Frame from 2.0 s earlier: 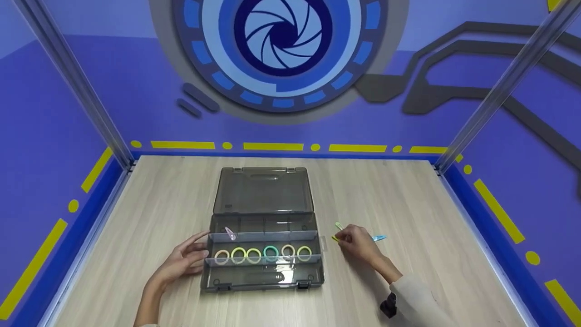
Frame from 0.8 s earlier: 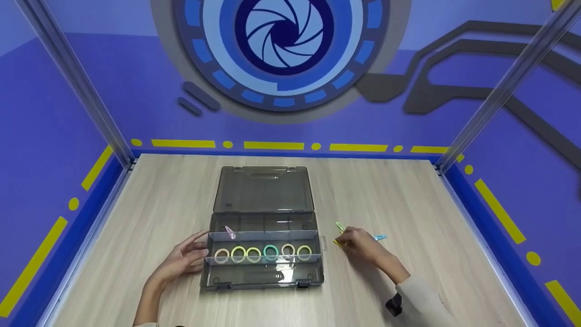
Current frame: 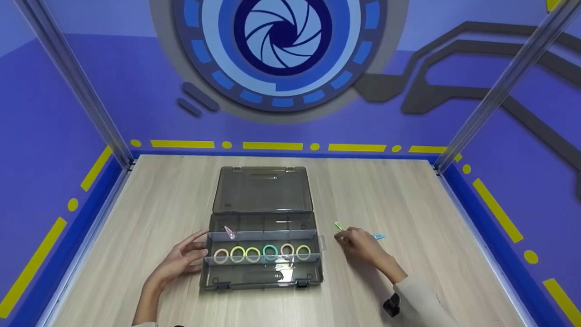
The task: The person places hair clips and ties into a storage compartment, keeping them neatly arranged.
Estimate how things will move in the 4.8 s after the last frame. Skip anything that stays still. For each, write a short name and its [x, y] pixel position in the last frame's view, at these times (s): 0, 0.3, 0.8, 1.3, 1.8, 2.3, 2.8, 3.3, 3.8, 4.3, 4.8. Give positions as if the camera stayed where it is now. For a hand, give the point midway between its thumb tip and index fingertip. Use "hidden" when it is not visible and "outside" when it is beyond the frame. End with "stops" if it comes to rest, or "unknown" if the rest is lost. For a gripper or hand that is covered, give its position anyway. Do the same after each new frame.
yellow hair clip: [340, 239] [344, 234] [341, 229] [337, 215] [322, 202] [305, 202] [285, 202] [269, 207] [252, 220] [247, 228] [243, 230]
right hand: [342, 242] [346, 238] [345, 233] [340, 218] [323, 206] [308, 204] [288, 203] [272, 209] [256, 223] [253, 230] [250, 232]

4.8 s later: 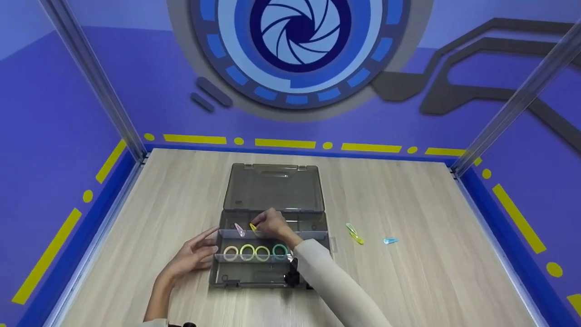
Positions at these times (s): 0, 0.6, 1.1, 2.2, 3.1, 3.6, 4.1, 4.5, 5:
yellow hair clip: [359, 240] [359, 240] [359, 240] [359, 240] [359, 240] [354, 238] [355, 237] [357, 238] [355, 227]
right hand: [260, 230] [265, 229] [276, 216] [359, 219] [361, 235] [358, 242] [357, 241] [359, 241] [359, 231]

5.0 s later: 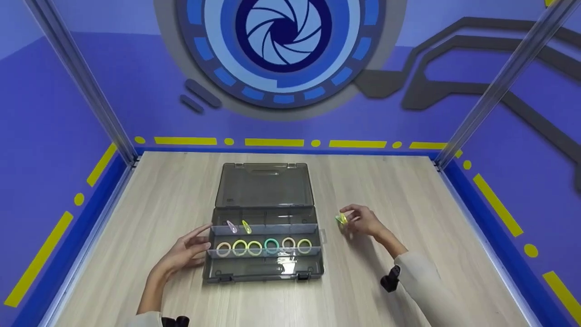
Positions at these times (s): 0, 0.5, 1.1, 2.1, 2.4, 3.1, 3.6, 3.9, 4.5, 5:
yellow hair clip: [343, 219] [332, 210] [309, 210] [285, 213] [279, 215] [263, 221] [262, 223] stops
right hand: [347, 223] [336, 212] [314, 211] [289, 215] [283, 217] [269, 223] [268, 225] [268, 225] [269, 225] [279, 220]

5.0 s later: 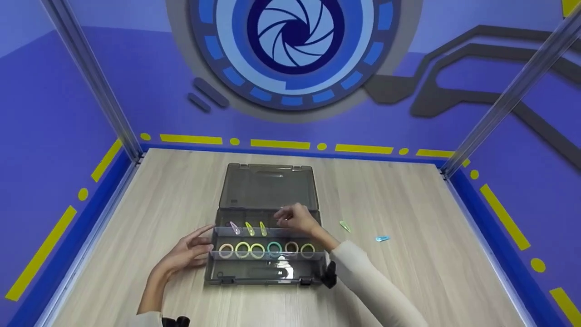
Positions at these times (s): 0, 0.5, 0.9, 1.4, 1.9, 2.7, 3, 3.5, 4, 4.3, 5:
light green hair clip: [345, 226] [345, 226] [345, 226] [345, 226] [344, 228] [348, 229] [347, 228] [346, 226] [346, 223] [344, 217] [331, 215]
right hand: [283, 223] [316, 216] [341, 216] [352, 224] [345, 229] [350, 234] [351, 234] [352, 235] [349, 226] [347, 221] [334, 217]

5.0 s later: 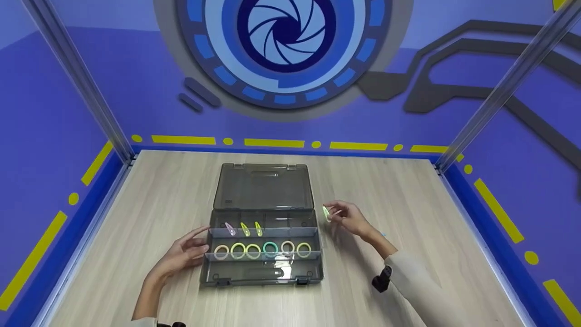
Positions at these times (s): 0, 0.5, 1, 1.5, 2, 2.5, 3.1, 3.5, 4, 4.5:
light green hair clip: [327, 213] [316, 214] [305, 213] [293, 217] [282, 218] [276, 224] stops
right hand: [330, 215] [320, 216] [308, 215] [297, 219] [286, 221] [284, 225] [281, 227] [278, 227] [281, 227] [286, 220]

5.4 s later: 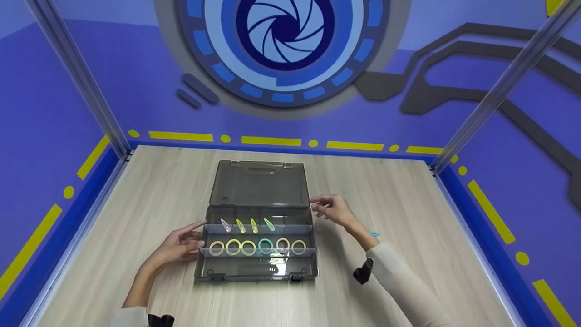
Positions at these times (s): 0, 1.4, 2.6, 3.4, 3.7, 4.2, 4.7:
blue hair clip: [374, 234] [374, 234] [369, 233] [374, 232] [368, 228] [353, 221] [340, 218]
right hand: [317, 208] [381, 234] [375, 236] [374, 235] [371, 229] [355, 220] [343, 219]

